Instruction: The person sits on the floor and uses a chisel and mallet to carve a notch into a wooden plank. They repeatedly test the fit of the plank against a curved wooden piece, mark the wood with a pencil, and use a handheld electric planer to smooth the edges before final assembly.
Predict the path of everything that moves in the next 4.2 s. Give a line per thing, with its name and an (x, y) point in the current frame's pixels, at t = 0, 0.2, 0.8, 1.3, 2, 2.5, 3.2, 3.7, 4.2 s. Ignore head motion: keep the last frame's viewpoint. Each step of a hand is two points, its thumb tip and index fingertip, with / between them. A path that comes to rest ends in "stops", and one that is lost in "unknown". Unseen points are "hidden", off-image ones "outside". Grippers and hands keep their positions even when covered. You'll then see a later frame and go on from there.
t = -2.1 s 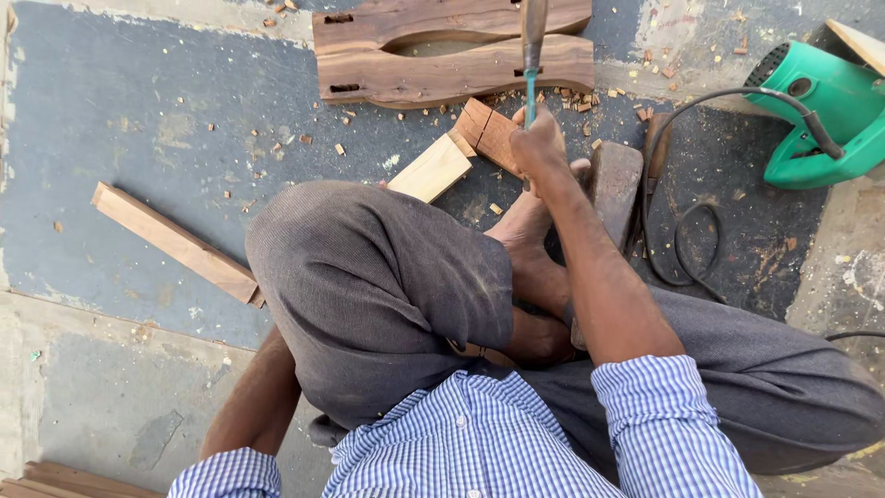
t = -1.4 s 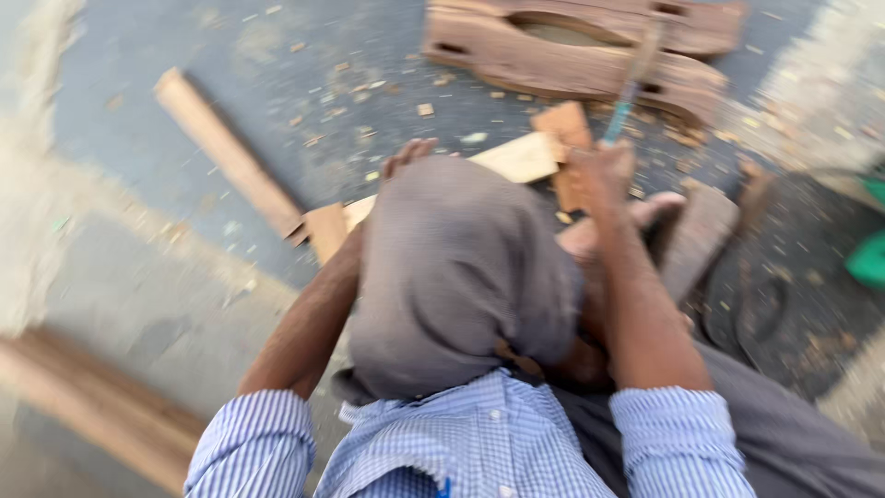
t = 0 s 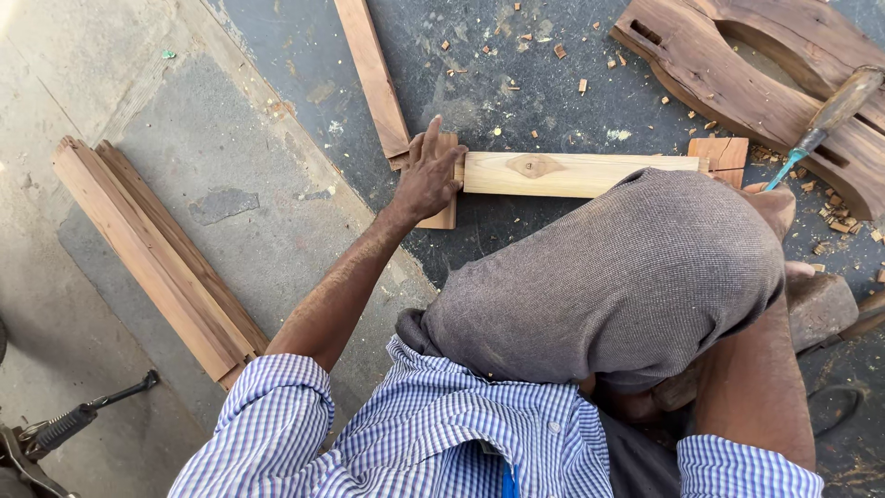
teal chisel with wooden handle: (810, 140) (810, 141) (808, 142) (810, 141) (823, 120) (797, 159) hidden hidden hidden
heavy wooden mallet: (812, 315) (812, 315) (812, 315) (812, 315) (736, 331) outside outside outside outside
small flat tan wooden block: (438, 184) (446, 180) (453, 177) (455, 176) (482, 144) stops
left hand: (460, 187)/(462, 150) (460, 186)/(463, 150) (489, 197)/(459, 121) (468, 200)/(457, 126) (861, 179)/(828, 154) (812, 211)/(794, 190) (762, 203)/(784, 184) (812, 180)/(828, 165) (741, 209)/(768, 200)
right hand: (707, 187)/(734, 196) (706, 183)/(731, 194) (726, 167)/(743, 186) (723, 160)/(734, 184) (742, 293)/(840, 349) (809, 331)/outside (802, 313)/outside (838, 337)/outside (832, 297)/outside

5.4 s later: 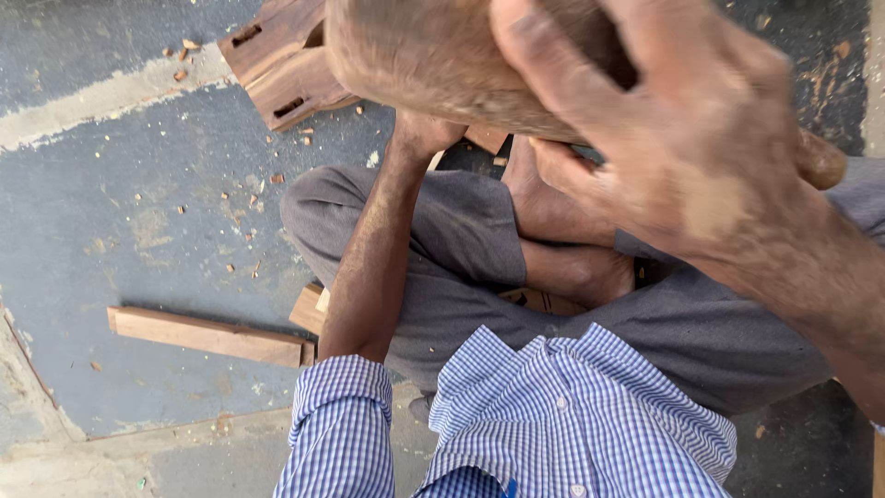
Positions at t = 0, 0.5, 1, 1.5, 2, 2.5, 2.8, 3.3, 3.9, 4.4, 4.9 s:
teal chisel with wooden handle: hidden (406, 63) (430, 78) hidden hidden hidden (415, 55) (391, 65) (360, 78) (574, 13) (576, 8)
heavy wooden mallet: (539, 69) (607, 73) (626, 100) (538, 84) (550, 88) (528, 87) (636, 80) (569, 99) (632, 128) (636, 166) (638, 153)
pale wooden plank with tenons: (434, 162) (434, 162) (434, 162) (434, 162) (434, 162) (434, 162) (434, 162) (434, 162) (434, 162) (434, 162) (411, 170)
left hand: (488, 84)/(483, 60) (466, 70)/(447, 67) (410, 38)/(406, 72) (480, 93)/(468, 76) (475, 80)/(471, 58) (455, 47)/(447, 43) (469, 54)/(450, 60) (478, 102)/(479, 74) (349, 44)/(334, 51) (258, 158)/(230, 137) (324, 241)/(313, 224)
right hand: (518, 114)/(488, 6) (601, 126)/(628, 47) (596, 137)/(638, 97) (556, 139)/(583, 79) (517, 136)/(508, 45) (553, 126)/(557, 55) (613, 128)/(655, 54) (577, 152)/(579, 65) (591, 123)/(614, 65) (570, 89)/(560, 52) (576, 89)/(562, 58)

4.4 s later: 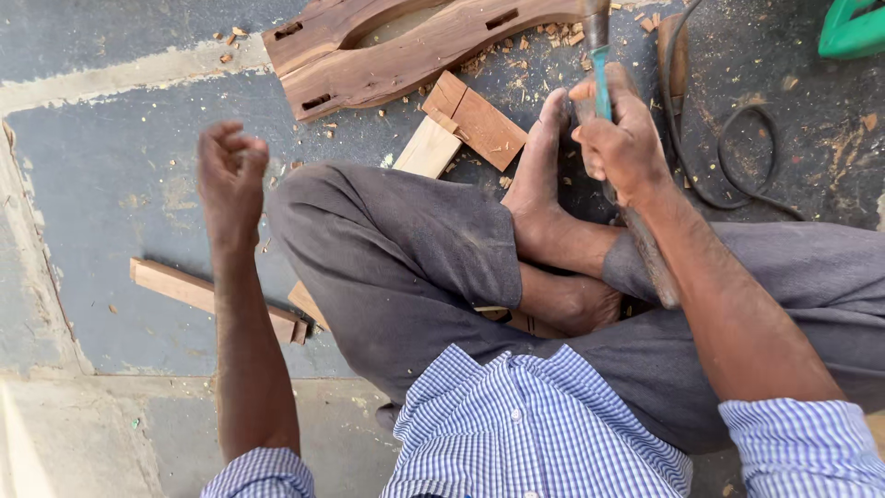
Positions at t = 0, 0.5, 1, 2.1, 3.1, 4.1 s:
teal chisel with wooden handle: (597, 50) (604, 46) (452, 87) (474, 56) (240, 234) (275, 329)
heavy wooden mallet: (629, 208) (637, 194) (633, 146) (639, 1) (609, 104) (609, 104)
pale wooden plank with tenons: (419, 158) (424, 175) (425, 166) (425, 166) (425, 166) (125, 213)
left hand: (280, 145)/(258, 122) (334, 229)/(327, 211) (297, 134)/(279, 82) (511, 89)/(504, 51) (272, 189)/(230, 200) (66, 298)/(64, 179)
right hand: (580, 123)/(575, 86) (588, 123)/(579, 91) (497, 169)/(473, 109) (651, 82)/outside (548, 152)/(539, 85) (398, 175)/(402, 139)

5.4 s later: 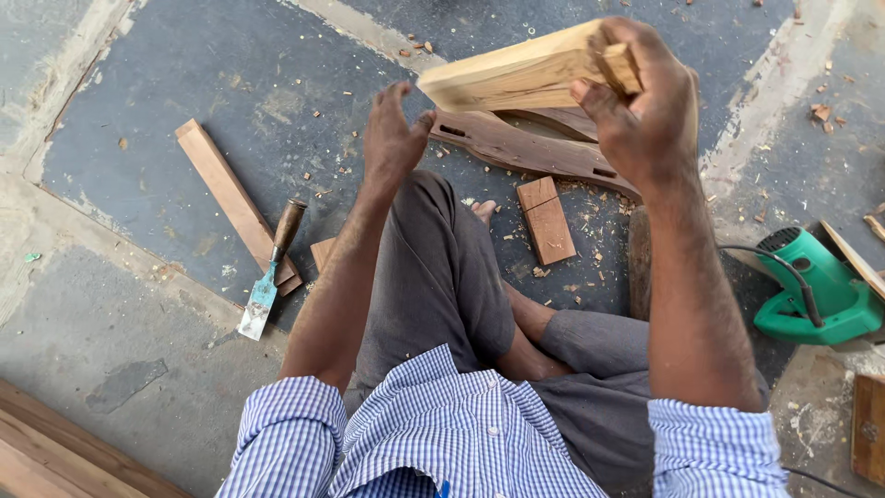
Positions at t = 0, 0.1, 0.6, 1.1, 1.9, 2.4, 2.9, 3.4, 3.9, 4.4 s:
heavy wooden mallet: (640, 266) (640, 266) (640, 266) (640, 266) (663, 265) (636, 123) (608, 131) (585, 138) (601, 345) (609, 321)
pale wooden plank with tenons: (526, 75) (498, 64) (464, 51) (442, 65) (465, 71) (444, 70) (442, 64) (442, 70) (440, 75) (446, 25)
curved dark wooden piece with mortises: (536, 152) (536, 152) (536, 152) (536, 152) (536, 152) (536, 152) (536, 152) (536, 152) (536, 152) (571, 156)
left hand: (442, 112)/(418, 83) (458, 118)/(440, 62) (460, 67)/(451, 42) (449, 91)/(439, 59) (454, 138)/(450, 106) (453, 124)/(449, 109) (449, 121)/(449, 110) (447, 123)/(444, 108) (445, 129)/(440, 117) (452, 93)/(439, 65)
right hand: (570, 81)/(596, 35) (537, 55)/(558, 24) (476, 26)/(493, 16) (453, 48)/(469, 16) (628, 263)/(700, 249) (626, 140)/(675, 62) unknown

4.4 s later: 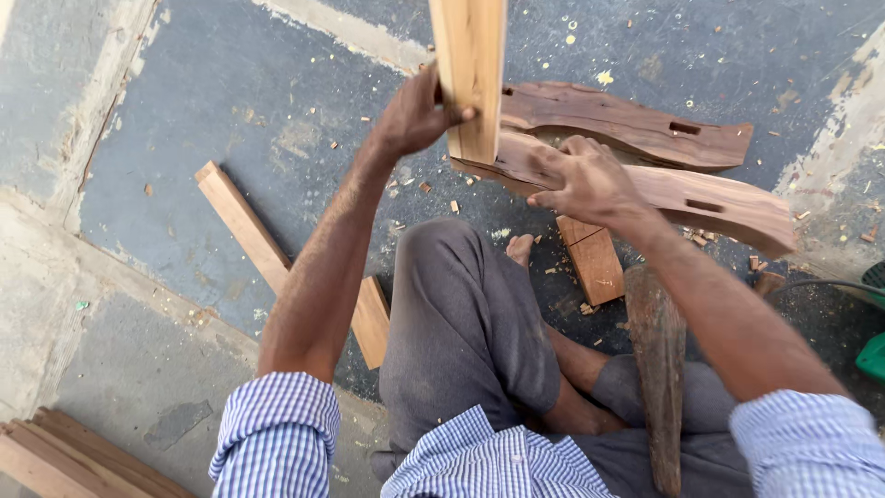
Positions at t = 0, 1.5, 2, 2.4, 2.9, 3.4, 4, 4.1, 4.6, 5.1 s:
pale wooden plank with tenons: (469, 48) (550, 137) (478, 164) (353, 162) (297, 192) (287, 197) (269, 183) (275, 188) (319, 208) (322, 223)
curved dark wooden piece with mortises: (625, 187) (558, 294) (563, 295) (572, 300) (575, 315) (575, 301) (588, 263) (585, 247) (548, 257) (526, 272)
left hand: (480, 113)/(464, 79) (544, 164)/(531, 115) (454, 156)/(470, 117) (338, 155)/(345, 128) (306, 224)/(318, 193) (308, 235)/(318, 208) (301, 244)/(309, 214) (305, 244)/(311, 213) (329, 250)/(330, 213) (322, 257)/(324, 217)
right hand: (530, 209)/(533, 152) (583, 318)/(553, 253) (565, 339)/(548, 275) (536, 359)/(532, 308) (541, 370)/(532, 342) (549, 373)/(537, 309) (580, 333)/(547, 267) (542, 325)/(534, 256) (508, 323)/(525, 282) (502, 328)/(522, 299)

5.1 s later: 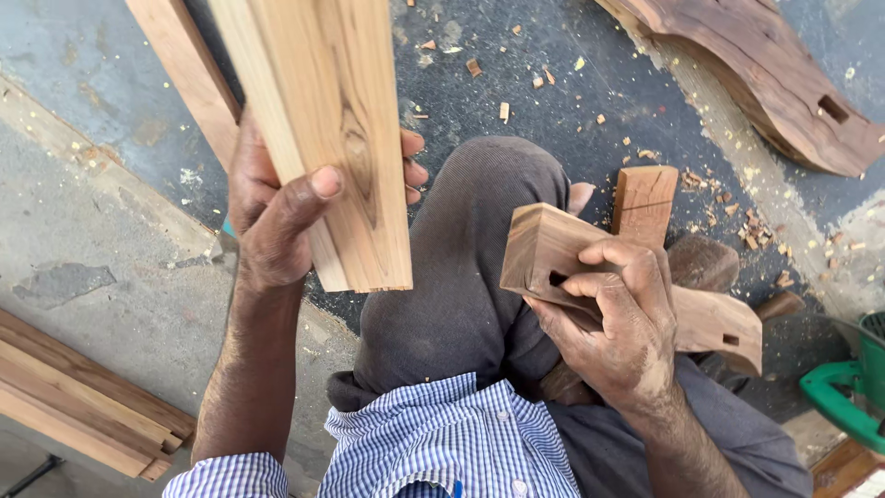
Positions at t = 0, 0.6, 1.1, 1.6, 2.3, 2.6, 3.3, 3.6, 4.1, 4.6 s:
pale wooden plank with tenons: (332, 104) (738, 116) (693, 113) (722, 143) (700, 123) (703, 126) (684, 103) (706, 122) (678, 103) (647, 98)
curved dark wooden piece with mortises: (643, 297) (696, 301) (708, 314) (714, 317) (710, 311) (708, 309) (698, 306) (699, 307) (704, 305) (695, 307)
left hand: (329, 173)/(331, 87) (771, 67)/outside (693, 148)/(671, 61) (708, 188)/(696, 90) (697, 155)/(693, 41) (695, 167)/(690, 62) (696, 145)/(686, 31) (693, 170)/(705, 50) (681, 159)/(683, 27) (675, 109)/(665, 12)
right hand: (528, 302)/(573, 284) (546, 274)/(617, 238) (541, 270)/(685, 257) (543, 268)/(699, 255) (531, 267)/(690, 233) (528, 270)/(687, 232) (525, 276)/(669, 215) (526, 279)/(673, 216) (524, 271)/(677, 216) (523, 268)/(659, 225)

